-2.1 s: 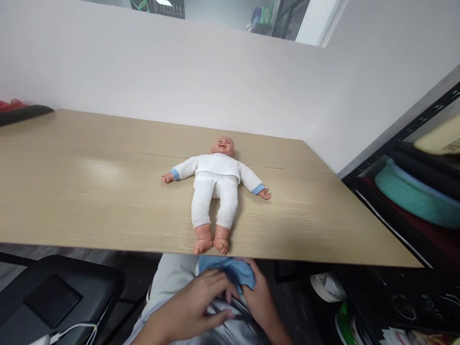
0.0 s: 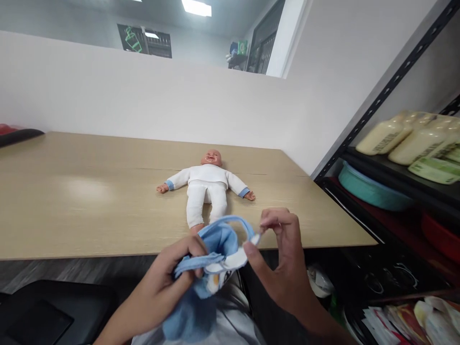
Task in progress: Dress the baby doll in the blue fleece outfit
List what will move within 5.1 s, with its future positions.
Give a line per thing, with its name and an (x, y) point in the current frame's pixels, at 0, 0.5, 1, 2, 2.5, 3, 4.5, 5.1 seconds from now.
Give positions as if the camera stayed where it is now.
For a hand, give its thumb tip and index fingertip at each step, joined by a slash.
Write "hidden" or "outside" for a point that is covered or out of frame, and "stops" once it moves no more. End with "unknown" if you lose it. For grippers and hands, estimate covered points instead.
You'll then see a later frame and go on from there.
blue fleece overalls: (203, 273) (181, 298) (185, 289) (208, 272) (206, 268) (203, 258) (203, 241) (200, 230)
left hand: (201, 260)/(201, 273) (181, 245)/(187, 251) (184, 252)/(187, 253) (179, 279)/(193, 268) (195, 268)/(195, 256) (180, 256)/(192, 236) (190, 238)/(193, 221) (190, 225)/(189, 220)
right hand: (246, 244)/(259, 229) (203, 268)/(200, 270) (205, 295)/(201, 265) (203, 246)/(196, 235) (199, 259)/(194, 240) (209, 261)/(209, 227) (208, 239)/(198, 222) (202, 216)/(201, 211)

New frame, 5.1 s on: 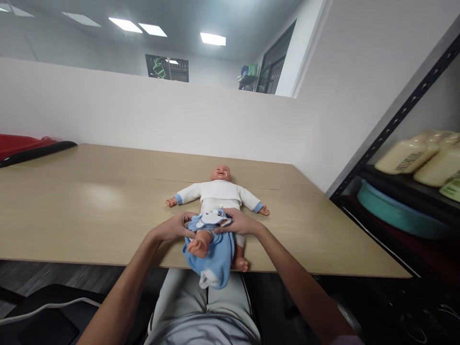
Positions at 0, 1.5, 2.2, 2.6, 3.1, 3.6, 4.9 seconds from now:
blue fleece overalls: (211, 244) (220, 248) (222, 259) (226, 248) (225, 251) (233, 258) (234, 249)
left hand: (202, 238)/(200, 233) (223, 246)/(224, 225) (231, 255)/(230, 242) (239, 229)/(239, 225) (232, 244)/(236, 232) (243, 251)/(244, 239) (246, 232)/(249, 231)
right hand: (214, 230)/(213, 225) (235, 241)/(231, 241) (230, 264)/(230, 267) (239, 243)/(233, 228) (225, 267)/(222, 257) (252, 266)/(250, 263) unknown

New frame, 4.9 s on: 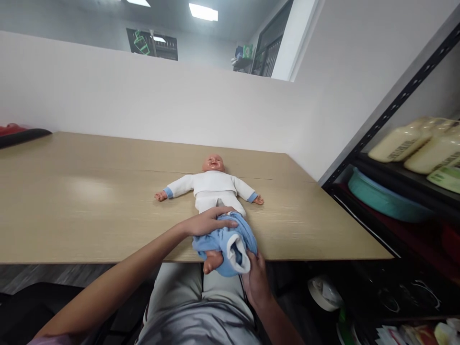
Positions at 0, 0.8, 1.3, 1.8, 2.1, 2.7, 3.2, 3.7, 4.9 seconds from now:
baby doll in white clothes: (216, 194) (211, 185) (214, 177) (213, 178) (212, 180) (212, 179) (211, 180) (212, 180) (214, 184)
blue fleece overalls: (227, 242) (222, 210) (222, 199) stops
left hand: (240, 225)/(243, 224) (223, 214)/(223, 189) (219, 190)/(219, 180) (213, 189)/(211, 189) (215, 192)/(210, 183) (220, 191)/(216, 186) (213, 203)/(208, 200) (205, 187)/(200, 186) (206, 181)/(206, 183)

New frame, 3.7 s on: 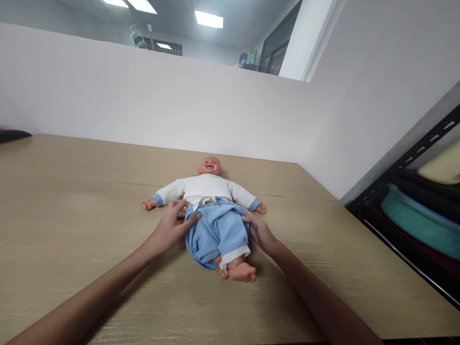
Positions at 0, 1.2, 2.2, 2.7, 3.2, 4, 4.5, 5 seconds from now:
baby doll in white clothes: (211, 201) (213, 206) (209, 206) (212, 207) (211, 203) (207, 209) (204, 208) (199, 212)
blue fleece overalls: (217, 231) (219, 232) (211, 227) (214, 228) (214, 224) (201, 223) (200, 222) (201, 228)
left hand: (199, 214)/(194, 209) (202, 205)/(202, 206) (187, 220)/(193, 212) (186, 210)/(196, 215) unknown
right hand: (239, 217)/(235, 214) (230, 205)/(233, 204) (238, 219)/(233, 212) (241, 207)/(230, 212) (246, 202)/(241, 197) (169, 201)/(158, 199) (188, 191)/(174, 185) (173, 186)/(171, 195)

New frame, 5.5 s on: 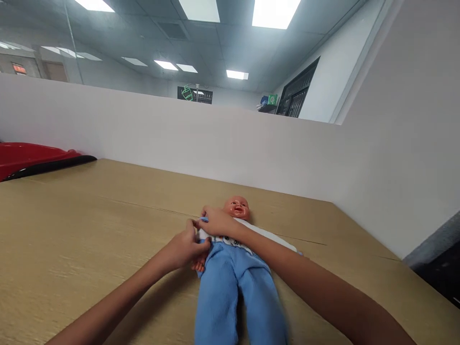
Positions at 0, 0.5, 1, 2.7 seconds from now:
left hand: (214, 241)/(204, 233) (182, 251)/(182, 242) (184, 233)/(185, 229) (264, 227)/(259, 232)
right hand: (201, 221)/(203, 219) (224, 219)/(222, 217) (244, 235)/(244, 233) (275, 246)/(276, 252)

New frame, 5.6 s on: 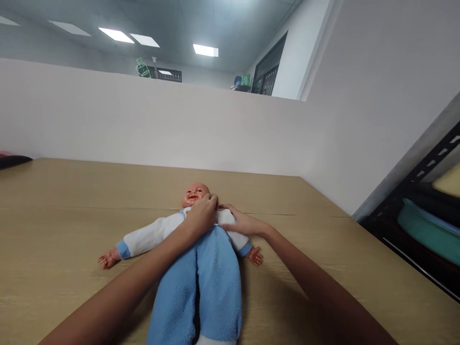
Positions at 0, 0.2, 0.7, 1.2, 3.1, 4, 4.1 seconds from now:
baby doll in white clothes: (200, 240) (201, 241) (204, 243) (203, 245) hidden (193, 233) (189, 234)
blue fleece overalls: (201, 266) (199, 270) (200, 270) (201, 272) hidden (181, 268) (177, 270)
left hand: (209, 208)/(215, 208) (208, 209)/(213, 208) (189, 223)/(190, 216) (177, 235)/(176, 240) unknown
right hand: (224, 219)/(223, 205) (245, 238)/(230, 218) (247, 233)/(239, 213) (228, 236)/(229, 238) unknown

